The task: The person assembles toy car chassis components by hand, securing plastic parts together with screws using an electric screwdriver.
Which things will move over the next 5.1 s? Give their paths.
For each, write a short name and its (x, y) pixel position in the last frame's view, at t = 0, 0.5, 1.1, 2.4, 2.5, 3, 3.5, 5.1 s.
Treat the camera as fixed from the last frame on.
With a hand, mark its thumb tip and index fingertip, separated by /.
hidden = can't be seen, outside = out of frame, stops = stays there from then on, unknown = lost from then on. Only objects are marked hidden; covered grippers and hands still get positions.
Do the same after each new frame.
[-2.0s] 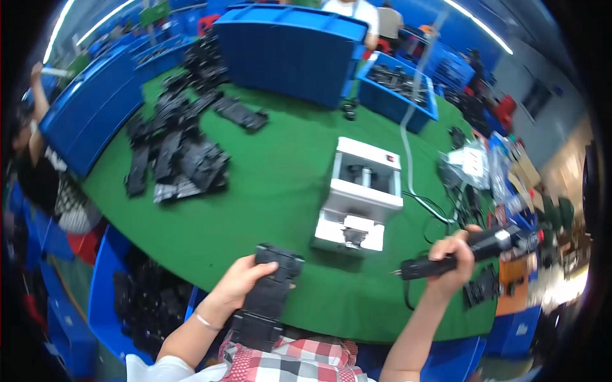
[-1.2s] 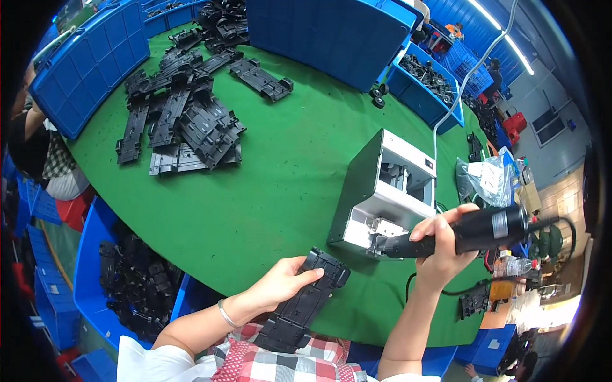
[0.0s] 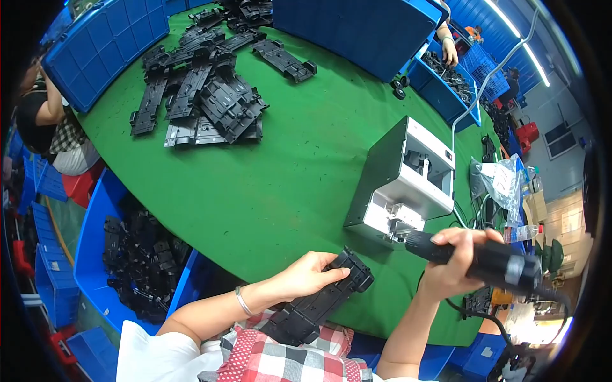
black electric screwdriver: (473, 260) (472, 234) (427, 275) (430, 306) (422, 309) (447, 304) (462, 255) hidden
black toy car chassis: (318, 300) (318, 299) (319, 300) (310, 240) (313, 241) (315, 252) (311, 231) hidden
left hand: (348, 272)/(351, 273) (347, 269)/(352, 271) (348, 271)/(352, 270) (318, 272)/(323, 256) (321, 275)/(325, 260) (319, 279)/(328, 274) (323, 260)/(332, 255) (246, 87)/(219, 76)
right hand: (466, 235)/(494, 225) (465, 216)/(481, 201) (394, 257)/(422, 245) (424, 297)/(453, 271) (409, 297)/(443, 277) (442, 302)/(467, 271) (458, 238)/(476, 218) (438, 363)/(443, 360)

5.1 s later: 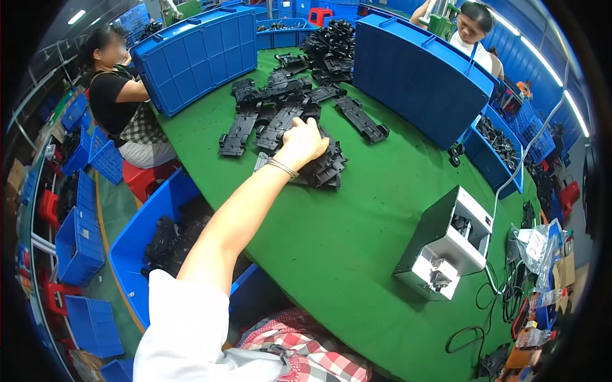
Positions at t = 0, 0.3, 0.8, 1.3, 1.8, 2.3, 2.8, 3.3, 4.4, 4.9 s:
black electric screwdriver: hidden hidden (493, 332) (438, 337) (502, 357) (483, 369) (480, 359) (473, 355) (465, 355) (476, 348)
black toy car chassis: (317, 158) (315, 173) (337, 217) (424, 318) (517, 343) hidden hidden hidden hidden hidden
black toy car chassis: hidden hidden (320, 143) (320, 143) (320, 143) (323, 147) (322, 146) (337, 204) (346, 261) (347, 267)
left hand: (328, 140)/(305, 124) (330, 171)/(304, 127) (354, 223)/(340, 166) (425, 343)/(429, 287) (395, 308)/(404, 287) (325, 136)/(307, 126) (316, 128)/(343, 128) (333, 185)/(369, 176) (363, 245)/(360, 226) (361, 250)/(359, 230)
right hand: outside outside (502, 320)/(512, 304) (405, 349)/(429, 332) (514, 346)/(511, 349) (499, 357)/(497, 354) (477, 353)/(486, 343) (472, 349)/(486, 336) (468, 347)/(479, 335) (484, 338)/(496, 325)

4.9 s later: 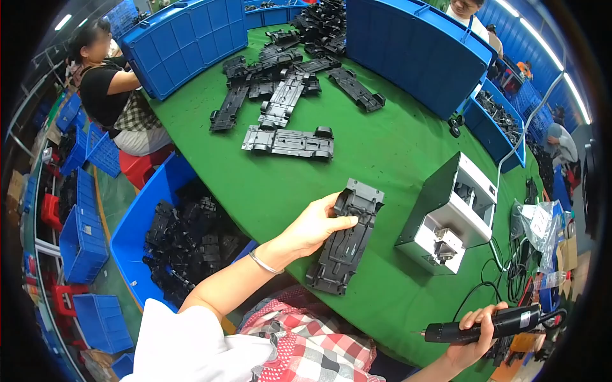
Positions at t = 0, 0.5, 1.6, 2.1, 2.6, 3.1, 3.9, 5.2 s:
black electric screwdriver: (483, 326) (510, 282) (513, 300) (503, 303) (487, 319) (461, 316) (495, 268) (500, 270)
black toy car chassis: (345, 237) (353, 273) (363, 248) (381, 280) (371, 299) (368, 298) (366, 296) (360, 256)
left hand: (359, 218)/(356, 198) (361, 254)/(371, 262) (373, 200)/(393, 221) (372, 221)/(395, 227) (389, 281)/(386, 264) (390, 277)/(387, 260) (387, 281)/(391, 279) (358, 298)/(373, 276)
right hand: (491, 315)/(503, 301) (502, 255)/(526, 250) (527, 287)/(538, 272) (516, 289)/(529, 274) (493, 305)/(514, 291) (448, 296)/(473, 292) (485, 250)/(506, 240) (491, 245)/(512, 240)

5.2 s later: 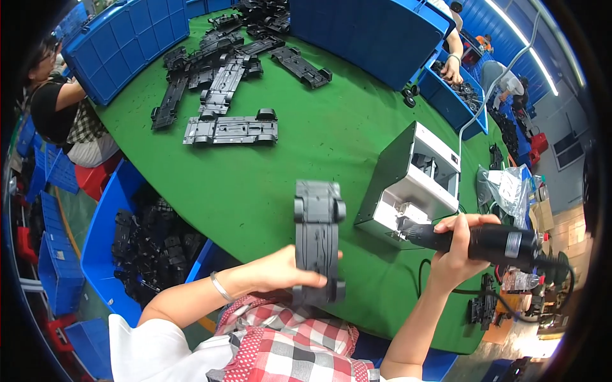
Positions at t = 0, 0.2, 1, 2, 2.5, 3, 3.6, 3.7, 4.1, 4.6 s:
black electric screwdriver: (473, 242) (460, 260) (446, 283) (423, 296) (421, 284) (449, 289) (480, 293) (485, 282) (484, 256) (473, 231)
black toy car chassis: (318, 243) (317, 221) (325, 229) (314, 219) (392, 287) hidden hidden hidden hidden hidden
black toy car chassis: (230, 131) (230, 131) (230, 131) (230, 131) (230, 131) (228, 128) (266, 182) (275, 187) (294, 251) (324, 265)
left hand: (325, 284)/(338, 258) (335, 259)/(339, 235) (342, 270)/(352, 248) (341, 253)/(345, 247) (360, 318)/(367, 303) (256, 143)/(260, 93) (261, 124)/(309, 129) (272, 133)/(316, 138) (325, 232)/(338, 213) (342, 239)/(346, 232)
right hand: (460, 217)/(483, 210) (453, 242)/(474, 228) (436, 280)/(463, 258) (400, 277)/(429, 270) (404, 297)/(420, 271) (457, 364)/(463, 360) (483, 285)/(492, 268) (488, 273)/(498, 253) (485, 234)/(504, 222) (465, 213)/(479, 202)

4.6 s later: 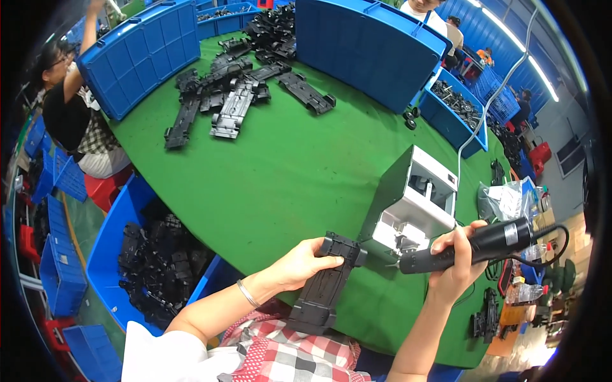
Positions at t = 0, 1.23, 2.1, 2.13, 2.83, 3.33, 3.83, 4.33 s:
black electric screwdriver: (467, 248) (478, 270) (414, 279) (411, 278) (467, 245) (428, 295) (478, 276) (430, 291)
black toy car chassis: (326, 283) (325, 305) (320, 309) (320, 308) (316, 257) (324, 252) (325, 254) (321, 243)
left hand: (343, 258)/(347, 252) (352, 279)/(356, 280) (351, 281)/(354, 282) (352, 281)/(354, 282) (328, 287)/(333, 271) (341, 279)/(344, 267) (337, 281)/(343, 271) (340, 267)/(346, 262)
right hand: (459, 231)/(473, 220) (477, 249)/(497, 239) (384, 260)/(410, 252) (380, 260)/(407, 251) (454, 228)/(472, 219) (407, 277)/(434, 266) (478, 255)/(499, 246) (421, 276)/(449, 259)

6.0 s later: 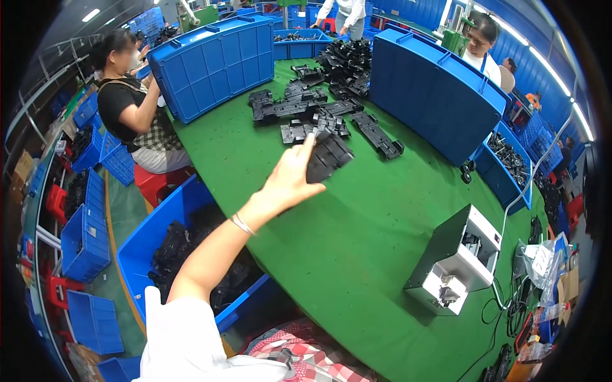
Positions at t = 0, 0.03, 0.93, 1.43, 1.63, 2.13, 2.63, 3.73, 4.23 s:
black electric screwdriver: hidden hidden (510, 329) (498, 315) (503, 295) (472, 320) (501, 330) (466, 338) (503, 325)
black toy car chassis: (311, 172) (313, 175) (367, 283) (374, 320) (379, 323) (376, 331) (373, 338) (369, 345) (358, 350)
left hand: (318, 187)/(307, 134) (322, 193)/(312, 136) (355, 223)/(394, 241) (385, 298)/(390, 293) (392, 303)/(395, 299) (398, 311)/(399, 306) (400, 318)/(402, 316) (401, 323)/(401, 326) (339, 371)/(344, 367)
right hand: outside outside (520, 315)/(530, 304) (490, 294)/(511, 290) (497, 280)/(512, 271) (464, 303)/(491, 293) (505, 315)/(524, 304) (446, 318)/(471, 314) (506, 310)/(524, 296)

